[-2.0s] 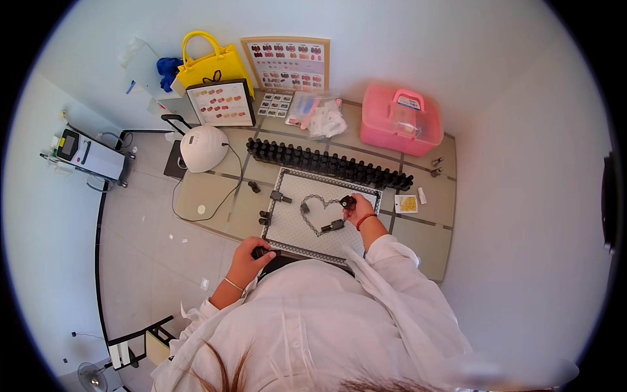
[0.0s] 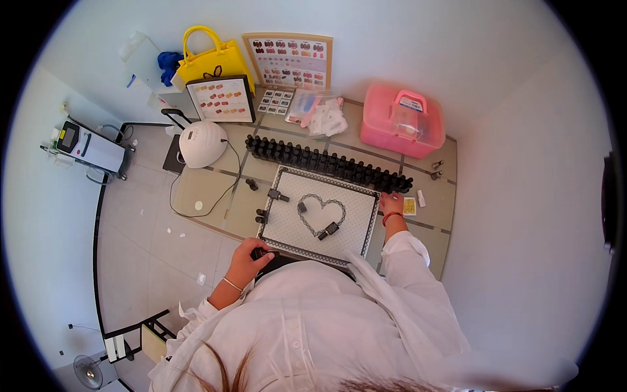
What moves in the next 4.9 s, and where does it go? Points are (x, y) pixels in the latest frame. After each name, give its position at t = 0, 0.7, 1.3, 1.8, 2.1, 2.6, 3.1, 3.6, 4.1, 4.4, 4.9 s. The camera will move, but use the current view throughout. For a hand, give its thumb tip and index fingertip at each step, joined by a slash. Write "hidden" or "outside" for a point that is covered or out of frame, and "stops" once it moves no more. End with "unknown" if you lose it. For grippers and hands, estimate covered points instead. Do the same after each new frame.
black nail polish bottle: (302, 208) (300, 204) (318, 208) (363, 202) (381, 185) (375, 181) (375, 183) (374, 183) (373, 183) (373, 182) hidden
right hand: (382, 195)/(391, 191) (304, 220)/(297, 207) (326, 204)/(320, 199) (361, 195)/(367, 189) (374, 185)/(378, 181) (374, 184)/(376, 177) (376, 187)/(377, 180) (376, 188)/(376, 181) (374, 187)/(376, 181) (374, 187)/(376, 181) (406, 181)/(408, 181)

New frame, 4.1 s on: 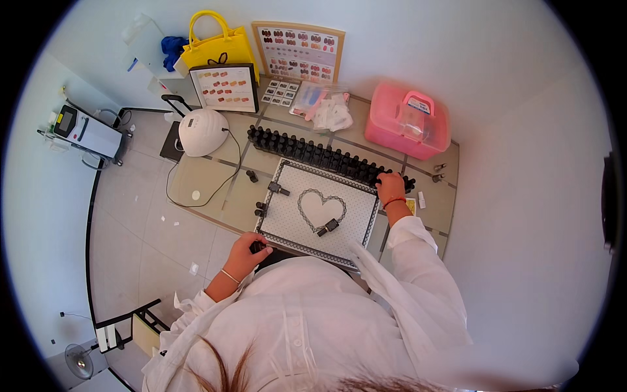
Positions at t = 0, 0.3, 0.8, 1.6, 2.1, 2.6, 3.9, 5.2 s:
black nail polish bottle: (259, 247) (258, 248) (256, 247) (270, 237) (291, 233) (304, 240) (299, 248) hidden
left hand: (270, 251)/(264, 244) (270, 251)/(264, 245) (268, 250)/(262, 244) (270, 242)/(271, 232) (278, 231)/(288, 234) (292, 247)/(299, 242) (290, 257)/(293, 242) (265, 209)/(262, 198)
right hand: (377, 185)/(380, 180) (377, 186)/(379, 180) (409, 182)/(412, 182) (400, 196)/(402, 195) (309, 237)/(302, 228) (316, 229)/(307, 226) (316, 234)/(307, 228) (327, 242)/(325, 231)

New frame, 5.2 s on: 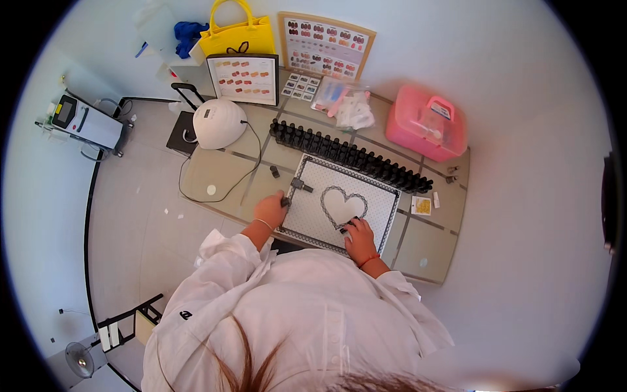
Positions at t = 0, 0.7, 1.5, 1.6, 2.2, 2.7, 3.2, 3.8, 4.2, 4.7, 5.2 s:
black nail polish bottle: hidden (248, 198) (271, 197) (271, 197) (275, 200) (278, 202) (270, 169) (269, 182) (283, 183) (291, 184) (302, 181)
black nail polish bottle: (285, 202) (256, 189) (280, 204) (283, 205) (294, 212) (291, 205) (291, 205) (291, 205) (291, 205) hidden hidden
black nail polish bottle: (301, 185) (301, 185) (333, 188) (340, 192) (350, 206) (361, 207) (366, 213) (337, 214) (339, 213) stops
black nail polish bottle: (274, 171) (274, 171) (274, 171) (274, 171) (274, 171) (274, 171) (259, 165) (277, 173) (300, 184) (303, 182) (319, 180)
left hand: (286, 205)/(282, 194) (241, 186)/(254, 186) (276, 201)/(275, 193) (281, 208)/(282, 198) (290, 216)/(295, 206) (286, 205)/(285, 190) (270, 164)/(268, 165) (270, 161)/(276, 171) (294, 174)/(296, 178) (291, 164)/(300, 171) (300, 179)/(317, 168)
right hand: (347, 239)/(346, 228) (317, 210)/(312, 199) (348, 186)/(342, 188) (353, 189)/(346, 191) (360, 198)/(353, 203) (371, 201)/(366, 203) (375, 206)/(372, 209) (335, 217)/(339, 213) (335, 214)/(337, 209) (436, 391)/(411, 383) (443, 389)/(418, 386)

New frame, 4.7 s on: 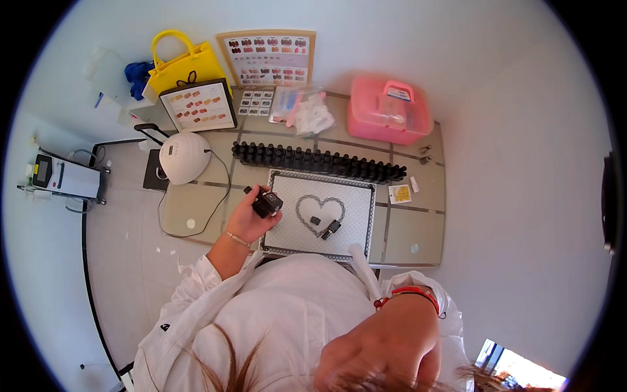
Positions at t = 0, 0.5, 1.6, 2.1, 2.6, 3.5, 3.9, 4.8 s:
black nail polish bottle: (260, 205) (266, 202) (276, 204) (273, 205) (259, 213) (255, 223) (256, 226) (250, 235)
black nail polish bottle: (270, 201) (282, 197) (288, 198) (287, 202) (273, 211) (267, 218) (269, 221) (263, 231)
black nail polish bottle: hidden hidden hidden hidden (390, 177) (399, 196) (397, 194) (389, 177)
left hand: (255, 186)/(265, 190) (263, 200)/(278, 185) (268, 194)/(289, 191) (265, 195)/(286, 194) (252, 206)/(272, 201) (247, 218)/(265, 211) (249, 220)/(266, 214) (243, 232)/(260, 224)
right hand: outside/(396, 390) outside/(404, 391) outside (417, 309)/(395, 312) (383, 190)/(389, 172) (398, 189)/(394, 193) (399, 188)/(395, 191) (385, 179)/(391, 176)

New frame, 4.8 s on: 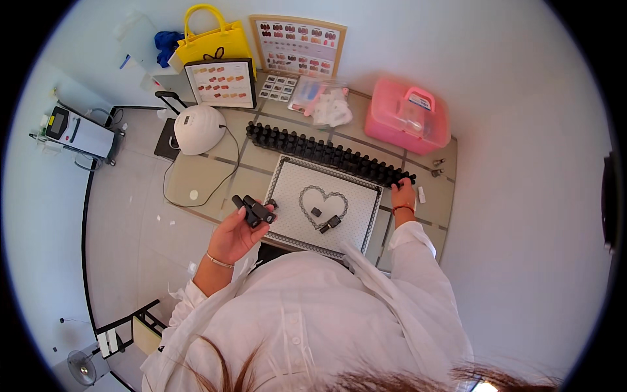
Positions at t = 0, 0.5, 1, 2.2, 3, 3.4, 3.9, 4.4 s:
black nail polish bottle: (248, 213) (268, 209) (294, 219) (281, 219) (273, 226) (269, 229) (258, 231) (252, 215)
black nail polish bottle: (261, 210) (283, 208) (306, 223) (399, 189) (404, 187) (402, 187) hidden hidden
small white packet with gold decorations: (406, 200) (406, 200) (406, 200) (406, 200) (406, 200) (406, 200) (407, 202) (421, 220)
left hand: (241, 208)/(259, 203) (266, 202)/(283, 199) (299, 208)/(314, 217) (276, 207)/(287, 208) (266, 216)/(277, 214) (262, 221)/(270, 215) (256, 219)/(264, 217) (261, 214)/(256, 206)
right hand: (393, 184)/(400, 182) (357, 190)/(357, 191) (303, 197)/(300, 198) (403, 189)/(407, 187) (407, 192)/(406, 186) (406, 191)/(402, 185) (400, 213)/(400, 205) (390, 225)/(393, 216)

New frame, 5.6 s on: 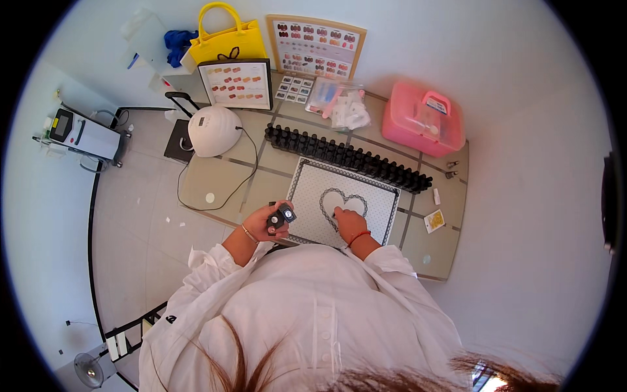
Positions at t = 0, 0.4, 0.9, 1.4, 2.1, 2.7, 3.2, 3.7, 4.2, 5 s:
black nail polish bottle: (353, 226) (353, 226) (353, 226) (353, 226) (353, 226) (353, 226) (350, 226) (364, 219) (363, 226) (367, 234)
black nail polish bottle: (275, 220) (287, 223) (315, 228) (291, 222) (285, 225) (284, 221) (291, 222) (296, 222) (301, 219) (310, 213)
black nail polish bottle: (287, 213) (301, 219) (328, 231) (424, 206) (423, 192) hidden hidden hidden hidden hidden
black nail polish bottle: (337, 215) (337, 215) (337, 215) (337, 215) (337, 215) (337, 215) (337, 215) (337, 215) (337, 215) (323, 206)
left hand: (276, 202)/(289, 210) (293, 202)/(297, 213) (321, 213)/(320, 218) (289, 207)/(290, 215) (279, 210)/(279, 219) (280, 204)/(281, 215) (289, 215)/(285, 220) (292, 226)/(294, 220) (326, 223)/(328, 214) (316, 190)/(324, 197)
right hand: (341, 219)/(340, 216) (332, 210)/(336, 203) (333, 224)/(327, 216) (414, 206)/(423, 203) (418, 190)/(425, 189) (402, 211)/(406, 210) (355, 228)/(348, 221) (370, 213)/(363, 218) (369, 217)/(364, 224) (358, 237)/(368, 229)

